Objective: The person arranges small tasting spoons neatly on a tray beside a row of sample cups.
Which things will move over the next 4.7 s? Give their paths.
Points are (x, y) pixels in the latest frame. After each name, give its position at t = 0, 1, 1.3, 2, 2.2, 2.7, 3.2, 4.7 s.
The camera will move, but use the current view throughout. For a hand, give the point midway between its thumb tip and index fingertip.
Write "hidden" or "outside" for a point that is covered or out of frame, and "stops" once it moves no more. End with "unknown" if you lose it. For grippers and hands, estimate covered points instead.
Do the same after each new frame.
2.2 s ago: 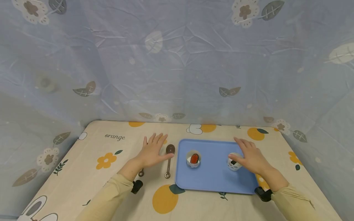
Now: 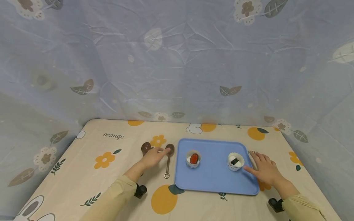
brown tasting spoon: (169, 159) (169, 159) (169, 159) (169, 158) (169, 158) (169, 157) (169, 156) (174, 151)
left hand: (162, 148) (164, 158) (165, 160) (164, 159) (165, 159) (164, 156) (164, 155) (169, 150)

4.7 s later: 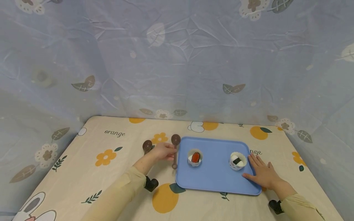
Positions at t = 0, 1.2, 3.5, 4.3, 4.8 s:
brown tasting spoon: (175, 150) (194, 149) (217, 165) (216, 169) (215, 169)
left hand: (171, 149) (189, 150) (210, 165) (208, 169) (207, 171)

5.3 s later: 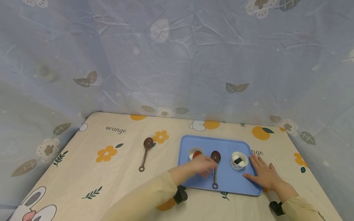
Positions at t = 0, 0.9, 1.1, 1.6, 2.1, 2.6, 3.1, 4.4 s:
left hand: (210, 164) (190, 147) (183, 144) (169, 141) (154, 140) (142, 140) (139, 147) (142, 152)

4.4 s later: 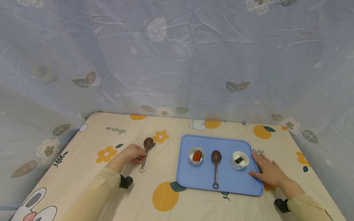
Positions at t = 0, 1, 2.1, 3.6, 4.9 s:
brown tasting spoon: (146, 153) (148, 153) (153, 150) (167, 147) (204, 147)
left hand: (141, 152) (142, 153) (149, 149) (162, 147) (197, 146)

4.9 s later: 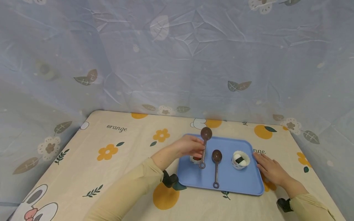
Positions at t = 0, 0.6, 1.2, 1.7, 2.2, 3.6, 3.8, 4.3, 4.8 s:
brown tasting spoon: (205, 146) (218, 153) (240, 162) (252, 168) (256, 170) (255, 174) stops
left hand: (198, 145) (211, 153) (234, 161) (246, 167) (248, 169) (247, 172) (246, 173) stops

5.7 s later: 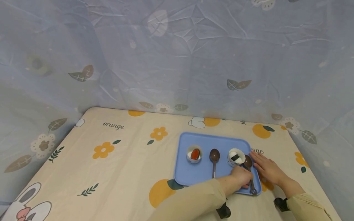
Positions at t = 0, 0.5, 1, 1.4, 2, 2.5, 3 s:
left hand: (244, 175) (243, 172) (242, 170) (240, 169) (230, 156) (221, 143) (210, 137)

